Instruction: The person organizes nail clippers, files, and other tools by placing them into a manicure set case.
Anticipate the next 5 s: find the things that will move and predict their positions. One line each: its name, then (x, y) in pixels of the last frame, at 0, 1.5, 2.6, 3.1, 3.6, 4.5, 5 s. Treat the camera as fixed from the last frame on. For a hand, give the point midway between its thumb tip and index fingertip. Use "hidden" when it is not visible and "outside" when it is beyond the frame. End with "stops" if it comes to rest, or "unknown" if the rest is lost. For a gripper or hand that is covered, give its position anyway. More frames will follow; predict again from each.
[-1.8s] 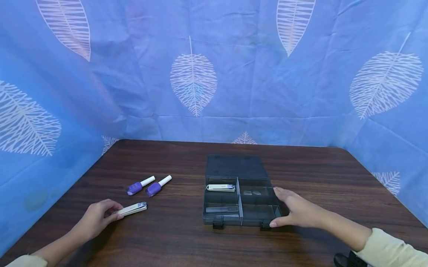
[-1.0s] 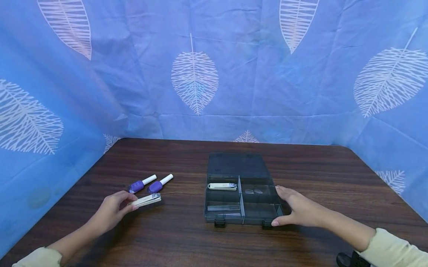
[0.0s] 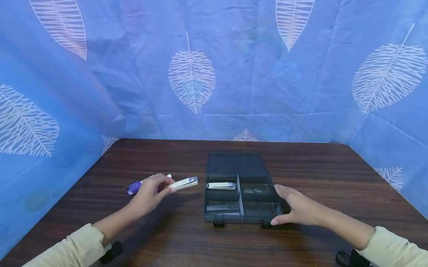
silver nail clipper: (183, 184) (222, 182) (222, 189) stops
purple nail polish bottle with white cap: (168, 177) (168, 177) (168, 177) (168, 177) (168, 177) (157, 183) (159, 183)
left hand: (179, 188) (223, 183) (223, 188) (212, 171) (183, 172) (156, 191) (158, 190)

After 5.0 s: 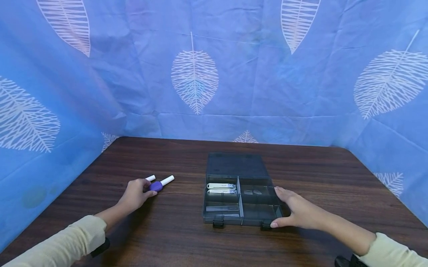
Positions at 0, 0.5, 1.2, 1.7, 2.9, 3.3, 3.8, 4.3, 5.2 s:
purple nail polish bottle with white cap: (162, 183) (166, 183) (184, 181) (205, 182) (258, 201) (262, 206) stops
left hand: (158, 190) (162, 187) (180, 186) (201, 186) (255, 201) (259, 205) (256, 208) (258, 202) (220, 196)

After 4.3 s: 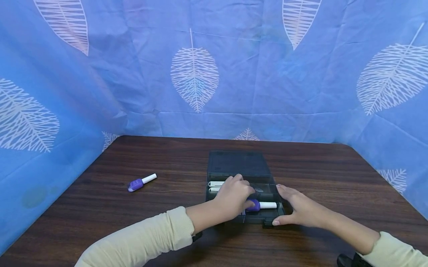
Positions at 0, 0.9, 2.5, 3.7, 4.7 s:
purple nail polish bottle with white cap: (142, 182) (142, 182) (142, 183) (143, 183) (154, 185)
left hand: (259, 200) (221, 194) (143, 182) (137, 187) (149, 187)

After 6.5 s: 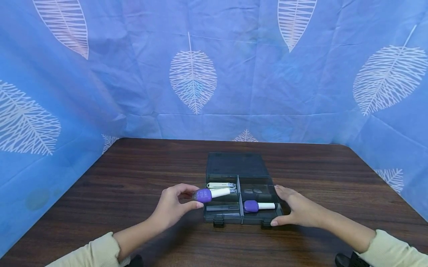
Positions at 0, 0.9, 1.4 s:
purple nail polish bottle with white cap: (212, 194) (256, 203) (259, 209)
left hand: (206, 199) (252, 204) (259, 207)

